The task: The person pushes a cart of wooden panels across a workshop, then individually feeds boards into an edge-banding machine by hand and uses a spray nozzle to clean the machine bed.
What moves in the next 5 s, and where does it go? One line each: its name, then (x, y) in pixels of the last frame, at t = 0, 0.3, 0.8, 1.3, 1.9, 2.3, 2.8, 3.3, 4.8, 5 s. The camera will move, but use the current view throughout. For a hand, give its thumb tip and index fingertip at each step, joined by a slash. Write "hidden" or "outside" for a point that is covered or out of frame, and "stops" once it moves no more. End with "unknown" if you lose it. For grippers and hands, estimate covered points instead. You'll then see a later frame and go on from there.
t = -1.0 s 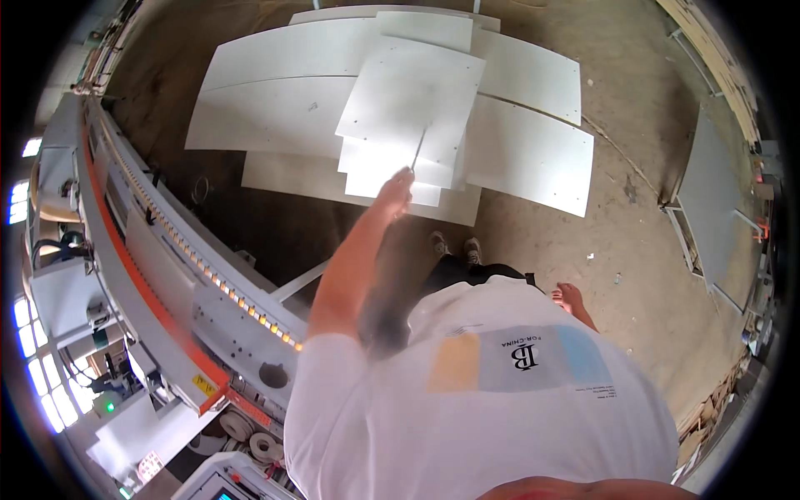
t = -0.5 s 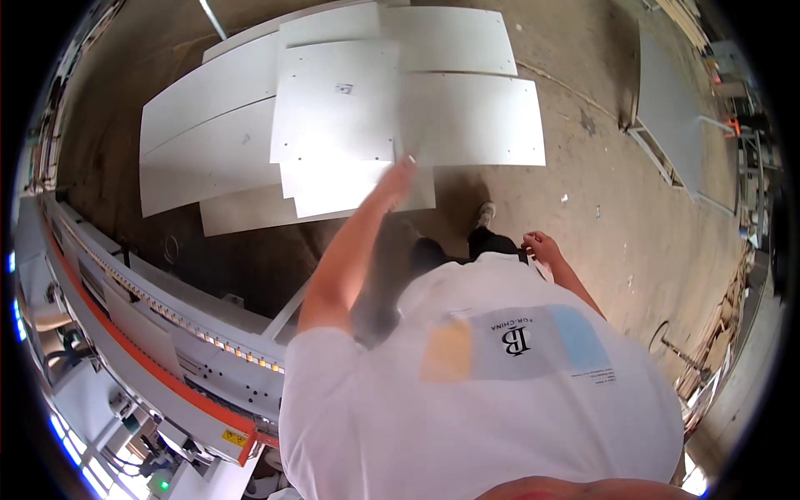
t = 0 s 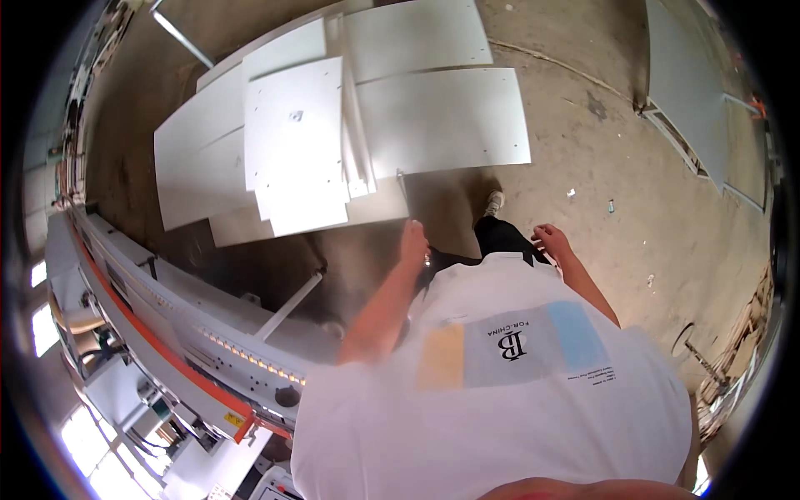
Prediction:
metal air spray gun with long nozzle and hose: (409, 215) (453, 157) (459, 83) (410, 85) (440, 150) (448, 189) (423, 253) (384, 297) (241, 262) (236, 240)
left hand: (418, 221)/(417, 216) (469, 160)/(461, 156) (467, 80)/(458, 84) (415, 79)/(424, 92) (452, 142)/(464, 154) (455, 183)/(467, 195) (433, 256)/(441, 261) (384, 299)/(399, 300) (241, 264)/(248, 275) (236, 244)/(239, 257)
right hand: (535, 230)/(533, 232) (575, 247)/(571, 250) (571, 267)/(565, 271) (563, 253)/(558, 257) (569, 235)/(564, 238) (575, 229)/(572, 231) (552, 229)/(550, 229) (532, 226)/(534, 226) (383, 191)/(393, 193) (368, 205)/(380, 205)

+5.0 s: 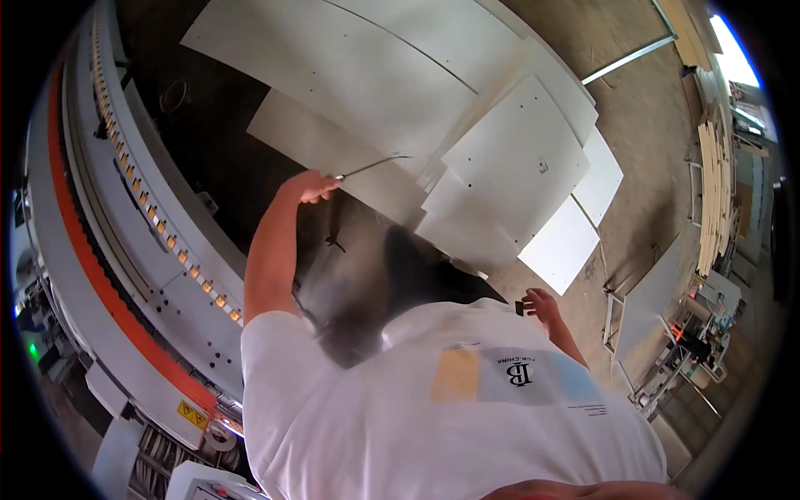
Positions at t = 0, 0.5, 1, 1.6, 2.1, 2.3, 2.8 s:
metal air spray gun with long nozzle and hose: (341, 176) (432, 109) (277, 88) (250, 145) (452, 108) (473, 96) (416, 255)
left hand: (341, 184)/(324, 199) (432, 116)/(419, 128) (302, 100)/(299, 102) (265, 161)/(259, 162) (452, 126)/(446, 129) (477, 112)/(470, 115) (401, 271)/(392, 272)
right hand: (530, 291)/(526, 290) (519, 305)/(515, 304) (517, 305)/(513, 306) (514, 266)/(510, 268) (509, 285)/(505, 285) stops

